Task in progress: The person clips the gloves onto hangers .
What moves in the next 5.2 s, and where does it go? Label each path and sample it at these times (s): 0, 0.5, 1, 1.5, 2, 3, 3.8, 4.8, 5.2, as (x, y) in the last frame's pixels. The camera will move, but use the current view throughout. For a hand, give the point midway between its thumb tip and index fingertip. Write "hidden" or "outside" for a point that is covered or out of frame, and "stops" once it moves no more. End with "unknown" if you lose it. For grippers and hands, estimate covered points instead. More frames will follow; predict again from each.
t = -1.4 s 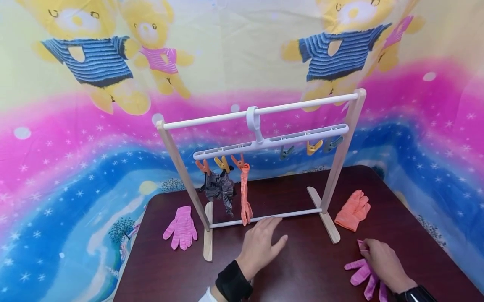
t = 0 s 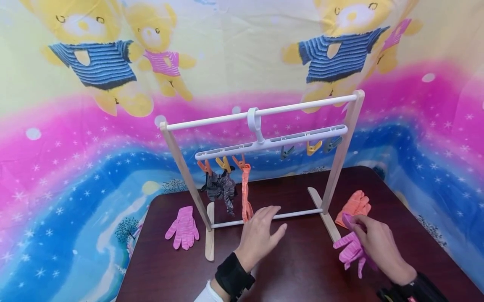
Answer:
pink knit glove: (354, 245) (340, 238) (329, 231) (325, 229) (321, 222) (314, 214) (310, 213) (306, 211) (305, 210)
left hand: (287, 217) (287, 212) (286, 203) (284, 196) (284, 186) (281, 165) (289, 153) (294, 156) (292, 158)
right hand: (354, 226) (340, 218) (330, 211) (327, 208) (325, 202) (317, 196) (313, 196) (310, 192) (309, 192)

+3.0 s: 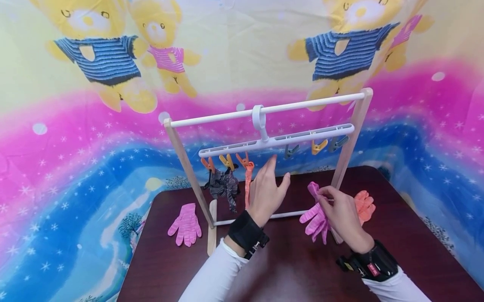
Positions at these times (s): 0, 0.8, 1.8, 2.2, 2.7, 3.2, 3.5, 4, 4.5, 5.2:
pink knit glove: (318, 214) (314, 213) (309, 210) (309, 209) (307, 205) (304, 199) (303, 193) (301, 189) (300, 187) (298, 186)
left hand: (286, 164) (294, 151) (298, 155) stops
right hand: (321, 196) (317, 195) (314, 192) (314, 191) (312, 188) (310, 181) (308, 177) (306, 172) stops

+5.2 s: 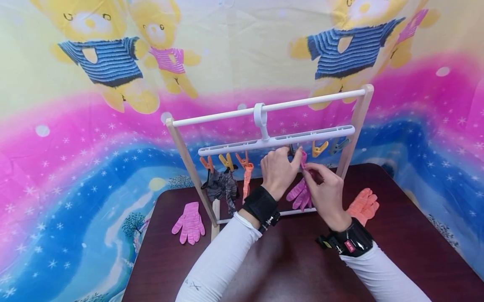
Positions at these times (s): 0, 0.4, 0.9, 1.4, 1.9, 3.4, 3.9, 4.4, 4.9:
pink knit glove: (301, 185) (302, 186) (300, 185) (300, 183) (299, 183) (288, 184) stops
left hand: (298, 157) (302, 158) (303, 155) (302, 155) (301, 158) (295, 178) (292, 187) (291, 199) (286, 211)
right hand: (307, 168) (308, 169) (308, 169) (308, 170) (308, 171) (311, 194) (310, 199) (309, 208) (307, 218)

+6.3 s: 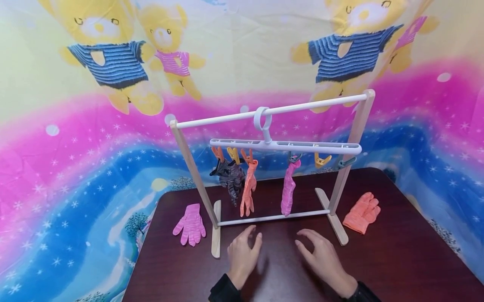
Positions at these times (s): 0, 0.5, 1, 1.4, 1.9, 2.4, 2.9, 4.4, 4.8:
left hand: (261, 231) (240, 229) (221, 227) (208, 223) (198, 223) (194, 222) (195, 228) stops
right hand: (300, 239) (288, 239) (276, 240) (266, 241) (263, 243) (261, 242) (261, 242) (264, 243) (264, 245)

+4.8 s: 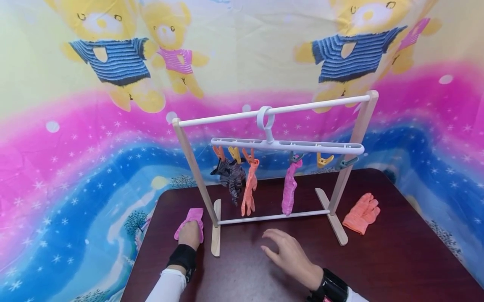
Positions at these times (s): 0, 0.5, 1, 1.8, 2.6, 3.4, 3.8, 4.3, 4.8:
pink knit glove: (192, 224) (193, 227) (193, 229) (194, 233) (195, 236) (196, 241) (196, 245) (200, 244) (203, 238)
left hand: (197, 230) (199, 235) (198, 236) (199, 240) (202, 246) (200, 252) (196, 250) (197, 248) (200, 245)
right hand: (265, 244) (263, 247) (260, 241) (265, 231) (264, 234) (265, 235) (267, 234) (270, 231) (274, 228)

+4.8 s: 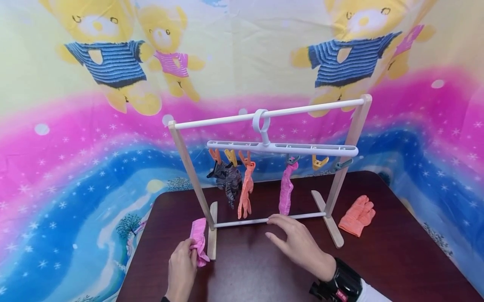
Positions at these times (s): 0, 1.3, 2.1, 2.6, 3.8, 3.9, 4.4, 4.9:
pink knit glove: (199, 241) (231, 230) (253, 230) (265, 226) (286, 231) stops
left hand: (196, 248) (229, 241) (251, 241) (263, 237) (283, 242) stops
right hand: (269, 230) (286, 213) (295, 203) (302, 195) (318, 173) (318, 172) (317, 163) (317, 160)

